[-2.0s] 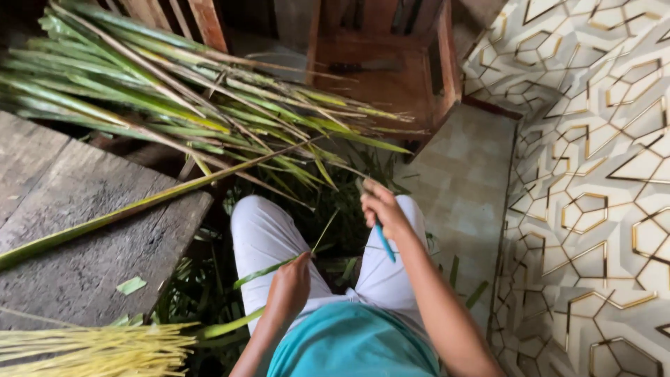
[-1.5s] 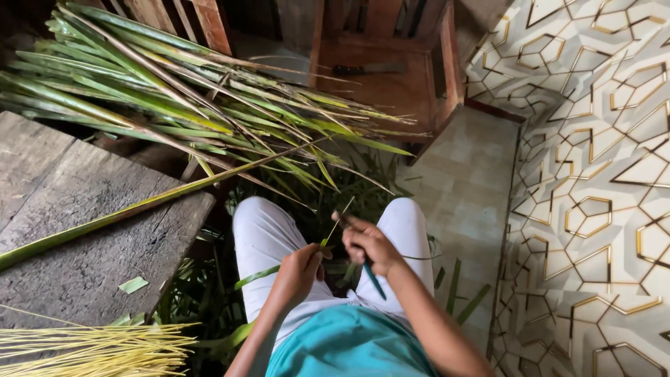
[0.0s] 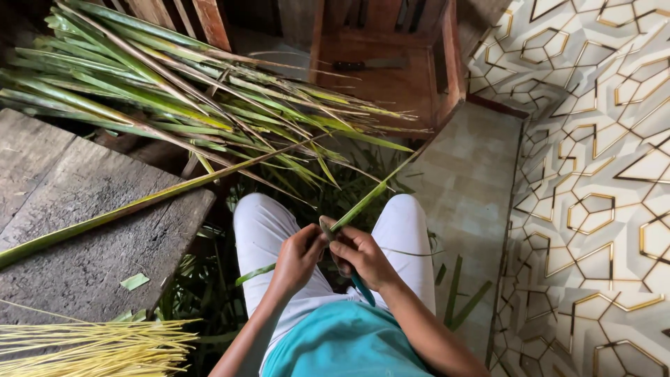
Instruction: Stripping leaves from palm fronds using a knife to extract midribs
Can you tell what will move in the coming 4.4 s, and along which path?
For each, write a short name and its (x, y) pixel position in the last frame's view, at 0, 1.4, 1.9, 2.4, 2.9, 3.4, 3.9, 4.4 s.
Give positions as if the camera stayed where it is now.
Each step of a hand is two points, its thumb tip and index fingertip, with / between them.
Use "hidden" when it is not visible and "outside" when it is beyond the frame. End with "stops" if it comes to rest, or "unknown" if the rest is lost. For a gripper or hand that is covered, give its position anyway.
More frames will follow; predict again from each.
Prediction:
knife with blue handle: (352, 272) (386, 221) (362, 259) (384, 231) (373, 255) (371, 267) (388, 238) (368, 266)
palm leaflet with thin midrib: (340, 223) (311, 238) (321, 238) (313, 242) (326, 239) (318, 246) (322, 251) (335, 236)
left hand: (326, 239)/(325, 248) (304, 253)/(310, 246) (317, 248)/(324, 237) (302, 256)/(314, 250) (318, 252)/(329, 248) (309, 260)/(321, 251) (311, 266)/(323, 258) (330, 259)/(331, 236)
right hand: (331, 244)/(324, 237) (375, 195)/(381, 173) (348, 229)/(341, 209) (371, 207)/(367, 185) (362, 227)/(352, 205) (354, 239)/(347, 216) (379, 211)/(372, 189) (356, 233)/(348, 214)

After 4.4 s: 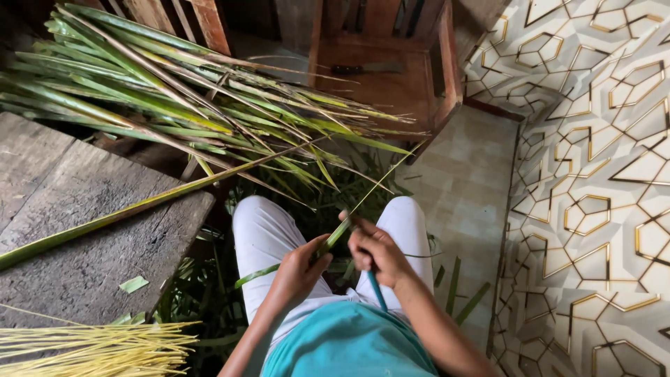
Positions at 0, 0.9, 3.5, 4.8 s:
knife with blue handle: (367, 267) (356, 275) (354, 280) (371, 262)
left hand: (330, 260)/(330, 237) (324, 240)/(324, 254) outside/(537, 357) (302, 271)/(310, 259)
right hand: (355, 233)/(347, 214) (333, 249)/(336, 251) (341, 253)/(331, 236) (354, 232)/(347, 209)

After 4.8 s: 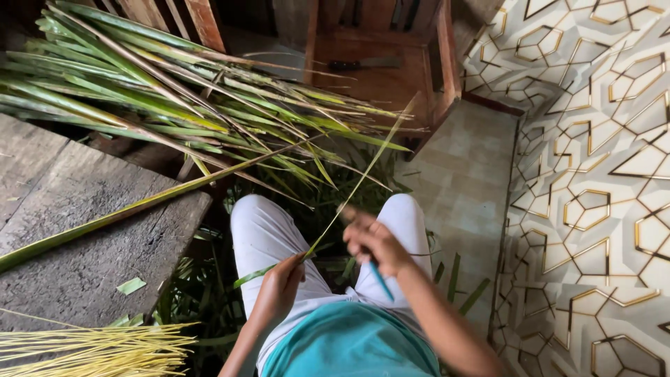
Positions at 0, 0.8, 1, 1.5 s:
knife with blue handle: (368, 260) (381, 233) (389, 220) (352, 272)
palm leaflet with thin midrib: (323, 235) (320, 243) (313, 245) (317, 236)
left hand: (300, 270)/(308, 258) (292, 284)/(302, 272) (279, 289)/(289, 278) (315, 252)/(312, 243)
right hand: (352, 231)/(344, 207) (369, 205)/(362, 187) (380, 192)/(373, 173) (334, 244)/(328, 225)

